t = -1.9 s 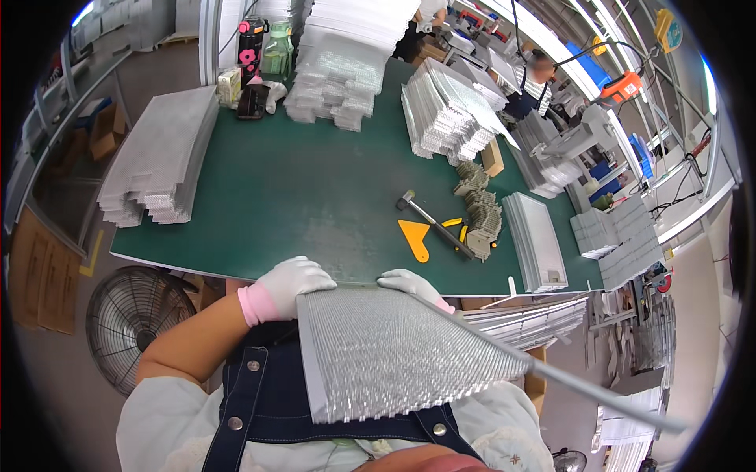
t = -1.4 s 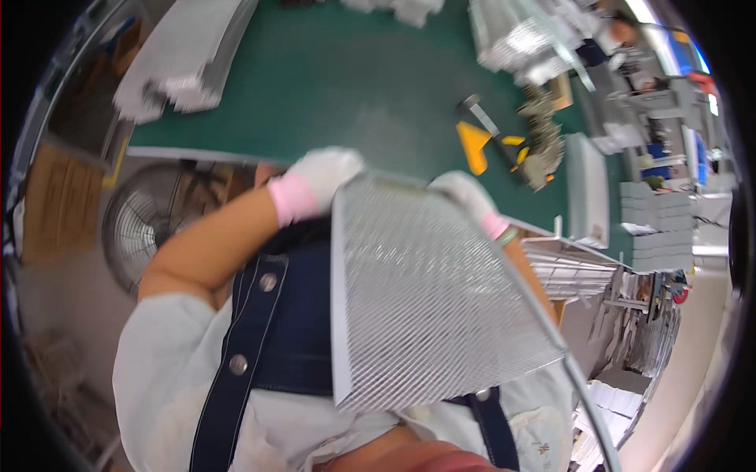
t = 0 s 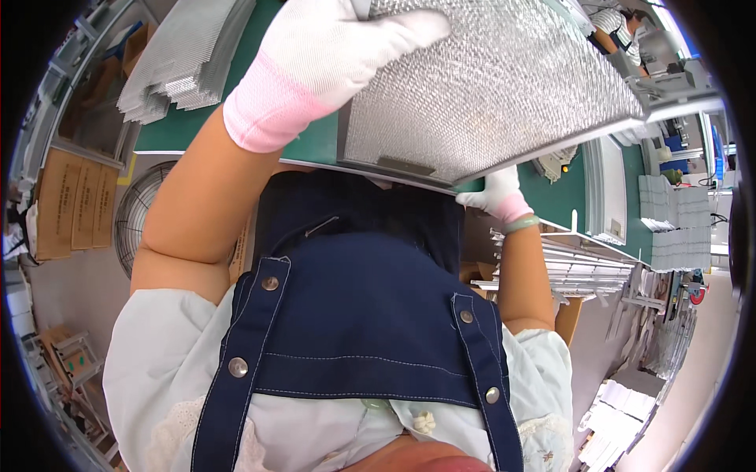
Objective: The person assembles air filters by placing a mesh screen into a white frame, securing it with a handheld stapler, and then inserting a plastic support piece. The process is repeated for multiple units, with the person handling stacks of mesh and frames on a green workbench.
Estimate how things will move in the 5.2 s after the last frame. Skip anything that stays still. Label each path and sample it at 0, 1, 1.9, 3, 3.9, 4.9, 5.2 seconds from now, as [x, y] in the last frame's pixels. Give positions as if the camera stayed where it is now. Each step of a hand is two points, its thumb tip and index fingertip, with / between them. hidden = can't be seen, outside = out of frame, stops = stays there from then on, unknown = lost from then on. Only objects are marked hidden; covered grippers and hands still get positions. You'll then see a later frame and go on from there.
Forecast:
metal-framed mesh filter: [467, 94] [432, 92] [458, 75] [488, 78] [526, 163] [521, 174] [515, 167]
yellow plastic scraper: hidden [457, 177] [493, 157] stops
left hand: [423, 24]/outside [449, 1]/outside [424, 6]/outside [397, 10]/outside [473, 82]/[480, 52] [496, 83]/[479, 34] [499, 80]/[493, 52]
right hand: [463, 198]/[480, 159] [478, 175]/[475, 164] [590, 73]/[582, 54] [590, 56]/outside [599, 157]/[606, 109] [562, 164]/[562, 135] [563, 161]/[564, 136]

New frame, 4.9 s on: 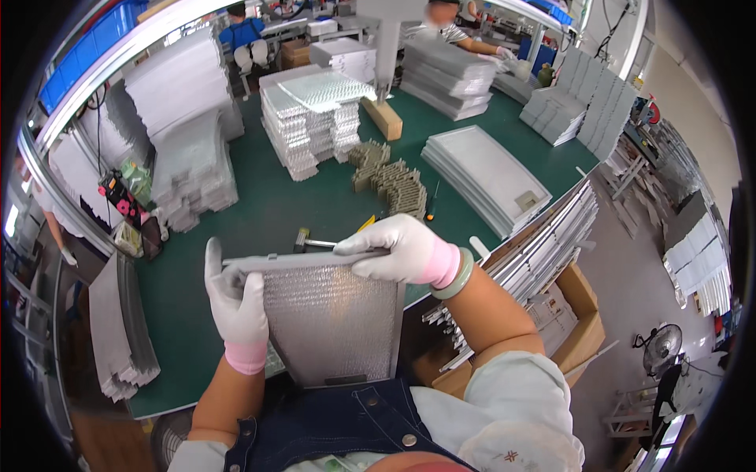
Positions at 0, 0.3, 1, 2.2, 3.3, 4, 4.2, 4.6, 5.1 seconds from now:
metal-framed mesh filter: [331, 321] [326, 318] [319, 329] [305, 344] [292, 329] [292, 336] [290, 338] [287, 336] [284, 334]
yellow plastic scraper: [336, 297] [336, 297] [336, 297] [336, 297] [342, 275] [264, 275] [258, 276] [260, 272] [242, 296]
left hand: [256, 275]/[223, 243] [261, 264]/[242, 245] [273, 283]/[257, 250] [253, 290]/[241, 272] [225, 279]/[216, 274] [230, 280]/[218, 273] [229, 280]/[218, 273] [228, 283]/[215, 274] [227, 293]/[217, 276]
right hand: [361, 274]/[340, 250] [363, 266]/[349, 243] [387, 266]/[370, 239] [291, 281]/[290, 262] [335, 289]/[361, 277] [277, 289]/[271, 282] [270, 290]/[259, 277] [268, 287]/[263, 275] [257, 301]/[246, 293]

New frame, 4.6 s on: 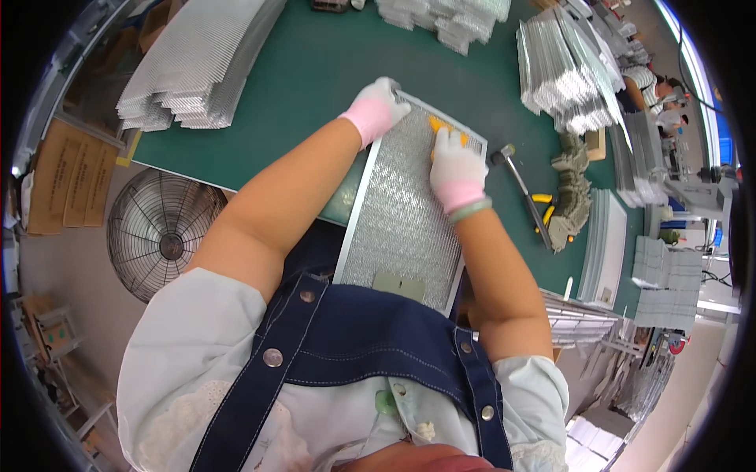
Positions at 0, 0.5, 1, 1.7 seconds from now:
metal-framed mesh filter: [408, 203] [407, 199] [442, 176] [496, 118]
yellow plastic scraper: [445, 132] [421, 137] [495, 209] [495, 209]
black-handled mallet: [524, 192] [524, 192] [517, 180] [586, 239]
left hand: [407, 107]/[393, 85] [397, 114]/[392, 88] [417, 75]/[408, 36] [520, 233]/[561, 189]
right hand: [442, 152]/[446, 137] [435, 158]/[432, 140] [514, 190]/[529, 180] [571, 238]/[581, 230]

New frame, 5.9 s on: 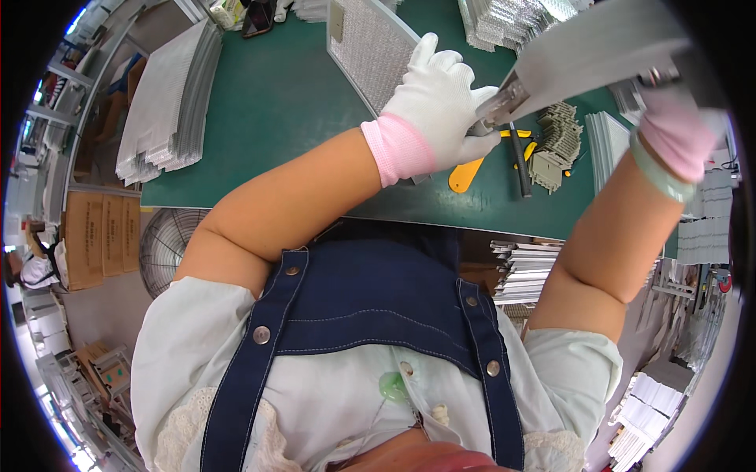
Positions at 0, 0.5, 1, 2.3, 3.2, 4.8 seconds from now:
metal-framed mesh filter: [380, 65] [382, 62] [382, 61] [383, 61] [451, 204] [489, 244]
orange power screwdriver with gray feeder: [626, 53] [559, 32] [614, 63] [635, 38] [683, 163] [678, 275]
left hand: [495, 138]/[483, 102] [488, 136]/[492, 100] [487, 138]/[481, 107] [473, 140]/[475, 121] [406, 150]/[410, 120] [476, 212]/[459, 203]

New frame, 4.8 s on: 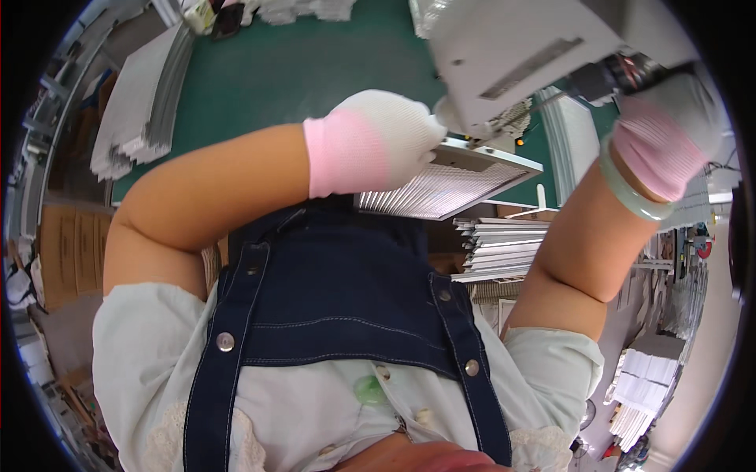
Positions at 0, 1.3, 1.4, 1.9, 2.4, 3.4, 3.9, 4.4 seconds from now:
metal-framed mesh filter: [439, 183] [422, 183] [421, 185] [423, 179] [246, 124] [259, 90] [298, 111] [310, 121]
black-handled mallet: [463, 119] [463, 119] [463, 119] [463, 119] [463, 119] outside [415, 75] [420, 85]
orange power screwdriver with gray feeder: [567, 41] [561, 7] [553, 0] outside hidden hidden hidden hidden
left hand: [421, 152]/[405, 149] [429, 155]/[456, 124] [429, 157]/[462, 126] [391, 154]/[386, 136] [126, 180]/[118, 159] [200, 142]/[197, 130] [303, 196]/[314, 150] [254, 158]/[245, 160]

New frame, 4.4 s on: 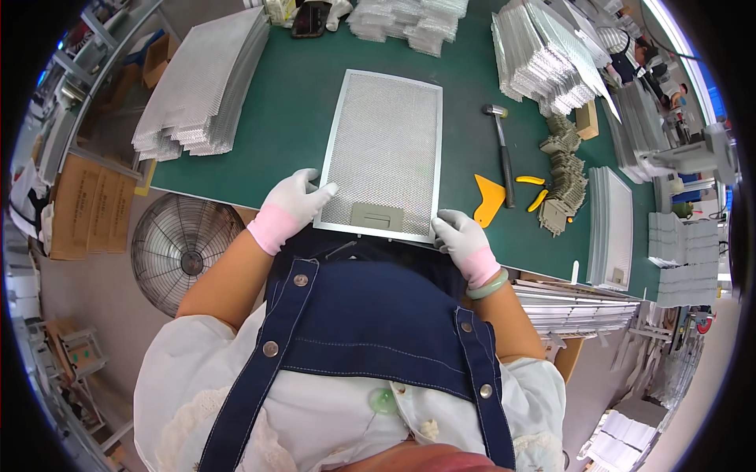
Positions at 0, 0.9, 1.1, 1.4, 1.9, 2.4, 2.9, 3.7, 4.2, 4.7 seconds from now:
metal-framed mesh filter: [384, 153] [615, 223] stops
notched silver mesh sheet: [198, 77] [198, 77] [198, 77] [198, 77] [181, 75] [387, 101] [391, 147] stops
thin see-through mesh sheet: outside outside outside outside outside outside outside outside outside [406, 125]
left hand: [331, 187]/[316, 182] [385, 229]/[395, 206] [380, 219]/[392, 193] [149, 103]/[129, 91] [135, 117]/[125, 118] [333, 201]/[308, 181] outside outside [389, 26]/[387, 15] [355, 145]/[323, 131]
right hand: [436, 217]/[434, 216] [631, 274]/[624, 267] [634, 285]/[631, 297] [537, 253]/[555, 242] [433, 221]/[445, 208] [452, 190]/[463, 163] [466, 19]/[478, 12] outside [540, 93]/[550, 72] [426, 188]/[452, 173]

